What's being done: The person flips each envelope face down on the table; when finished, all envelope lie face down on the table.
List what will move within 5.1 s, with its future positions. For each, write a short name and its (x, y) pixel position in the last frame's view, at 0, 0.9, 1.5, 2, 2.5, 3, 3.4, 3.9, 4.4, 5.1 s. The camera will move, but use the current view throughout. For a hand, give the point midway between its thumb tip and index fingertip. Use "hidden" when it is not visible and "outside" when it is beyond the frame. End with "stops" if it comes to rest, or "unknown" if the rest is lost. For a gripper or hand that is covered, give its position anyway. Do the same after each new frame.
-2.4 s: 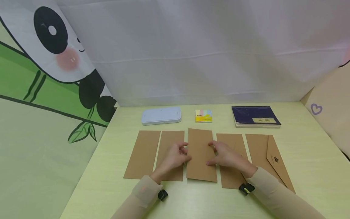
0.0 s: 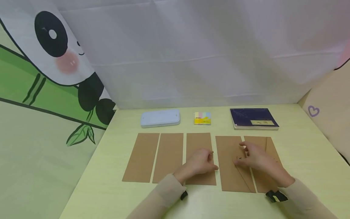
brown paper envelope: (233, 162) (233, 162) (234, 161) (235, 162) (237, 162) (234, 160) (234, 159) (233, 157) (231, 157) (234, 154)
left hand: (208, 165) (211, 168) (211, 168) (215, 170) (221, 169) (226, 159) (227, 158) (229, 152) (227, 150) (224, 148)
right hand: (231, 153) (234, 154) (235, 151) (241, 150) (241, 149) (237, 155) (232, 157) (230, 155) (227, 152) (229, 152)

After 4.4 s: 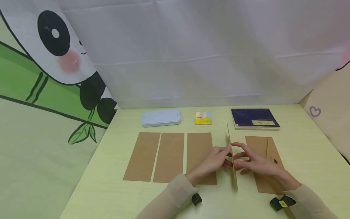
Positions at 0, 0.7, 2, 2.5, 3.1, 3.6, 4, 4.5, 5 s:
left hand: (228, 149) (224, 148) (215, 160) (215, 159) (230, 159) (243, 169) (243, 172) (242, 167) (243, 167)
right hand: (228, 152) (230, 151) (229, 157) (231, 157) (251, 155) (267, 156) (271, 159) stops

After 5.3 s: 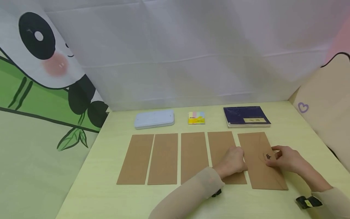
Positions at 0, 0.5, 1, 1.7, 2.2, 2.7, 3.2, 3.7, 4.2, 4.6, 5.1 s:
left hand: (237, 165) (239, 166) (249, 158) (253, 153) (255, 153) (259, 152) (258, 149) (252, 147) (245, 151) (244, 158) (243, 160)
right hand: (264, 155) (269, 151) (269, 149) (264, 152) unknown

